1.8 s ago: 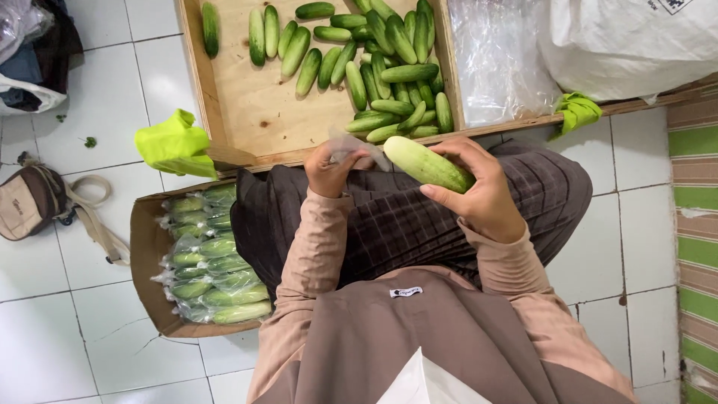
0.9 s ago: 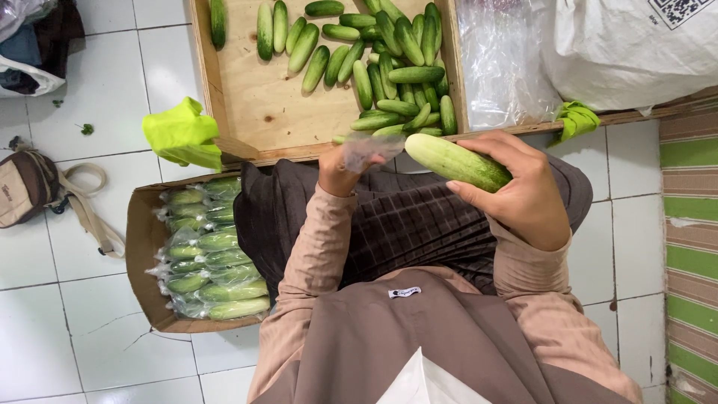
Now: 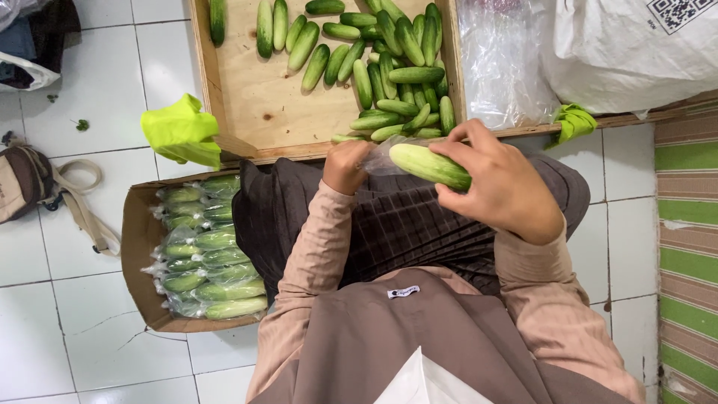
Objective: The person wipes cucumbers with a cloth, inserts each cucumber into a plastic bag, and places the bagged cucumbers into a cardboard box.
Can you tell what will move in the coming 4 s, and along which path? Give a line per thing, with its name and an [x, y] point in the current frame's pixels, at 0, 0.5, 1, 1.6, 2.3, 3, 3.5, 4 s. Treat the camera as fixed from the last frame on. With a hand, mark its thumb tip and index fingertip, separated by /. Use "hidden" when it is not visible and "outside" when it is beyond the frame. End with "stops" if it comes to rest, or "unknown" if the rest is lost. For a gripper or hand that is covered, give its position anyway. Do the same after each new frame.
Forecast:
pale green cucumber: [432, 166] [388, 144] [377, 166] [382, 186] [389, 187] [386, 190] [387, 194] [393, 199]
small clear plastic bag: [389, 157] [379, 158] [377, 164] [386, 159] [392, 160] [393, 164] [389, 178] [394, 180]
left hand: [379, 149]/[376, 151] [400, 169]/[392, 137] [361, 143]/[387, 139] [400, 165]/[400, 183] [414, 183]/[406, 166] [413, 191]/[409, 157] [409, 180]/[407, 193] [393, 168]/[391, 186]
right hand: [437, 187]/[432, 144] [378, 157]/[385, 126] [372, 144]/[366, 143] [424, 111]/[420, 111] [408, 137]/[413, 139] [418, 168]/[415, 158] [391, 157]/[399, 153] [407, 141]/[413, 142]

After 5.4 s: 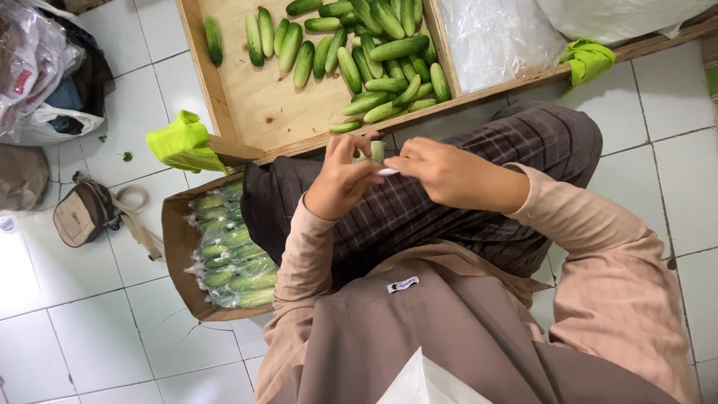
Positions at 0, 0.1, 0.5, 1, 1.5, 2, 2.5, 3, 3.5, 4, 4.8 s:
pale green cucumber: [377, 151] [380, 153] [412, 150] [447, 147] [407, 109] [419, 106] [412, 138] [397, 144] [412, 148] [427, 135] hidden
small clear plastic bag: [379, 158] [382, 158] [417, 157] [448, 152] [405, 108] [417, 111] [410, 140] [394, 144] [407, 147] [424, 136] [414, 157]
left hand: [386, 178]/[382, 171] [384, 171]/[381, 167] [420, 175]/[415, 166] [423, 109]/[417, 113] [402, 103]/[400, 107] [405, 129]/[402, 129] [411, 155]/[401, 146] [393, 147]/[387, 146] [404, 148]/[400, 149] [418, 142]/[413, 145] [420, 162]/[415, 159]
right hand: [409, 167]/[390, 168] [409, 164]/[392, 165] [408, 147]/[403, 148] [409, 150]/[406, 156] [398, 119]/[398, 118] [414, 131]/[418, 138] [410, 147]/[413, 150] [387, 163]/[392, 168] [399, 147]/[395, 167] [411, 147]/[411, 155] [423, 153]/[423, 161]

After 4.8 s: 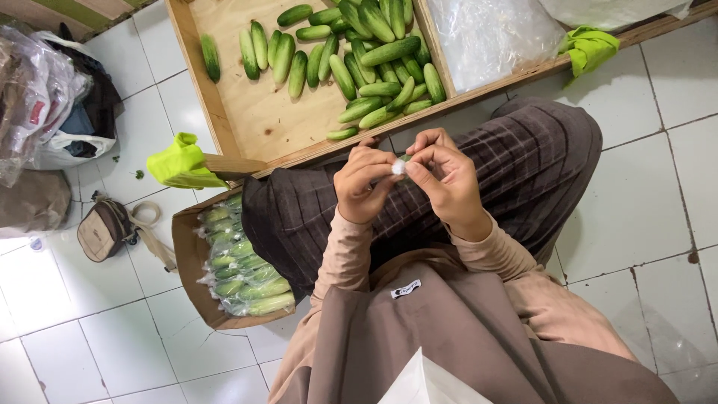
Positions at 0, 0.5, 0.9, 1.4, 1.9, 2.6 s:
pale green cucumber: hidden hidden [397, 193] [393, 189] [383, 195] [383, 196]
small clear plastic bag: [399, 167] [396, 165] [395, 188] [391, 181] [379, 187] [381, 191]
left hand: [406, 172]/[400, 170] [401, 166]/[396, 165] [390, 171]/[389, 171] [390, 174]/[390, 171] [374, 163]/[375, 164] [380, 178]/[378, 178]
right hand: [408, 163]/[409, 171] [406, 163]/[405, 167] [391, 173]/[395, 161] [384, 175]/[390, 169] [379, 174]/[381, 176] [375, 172]/[376, 177]

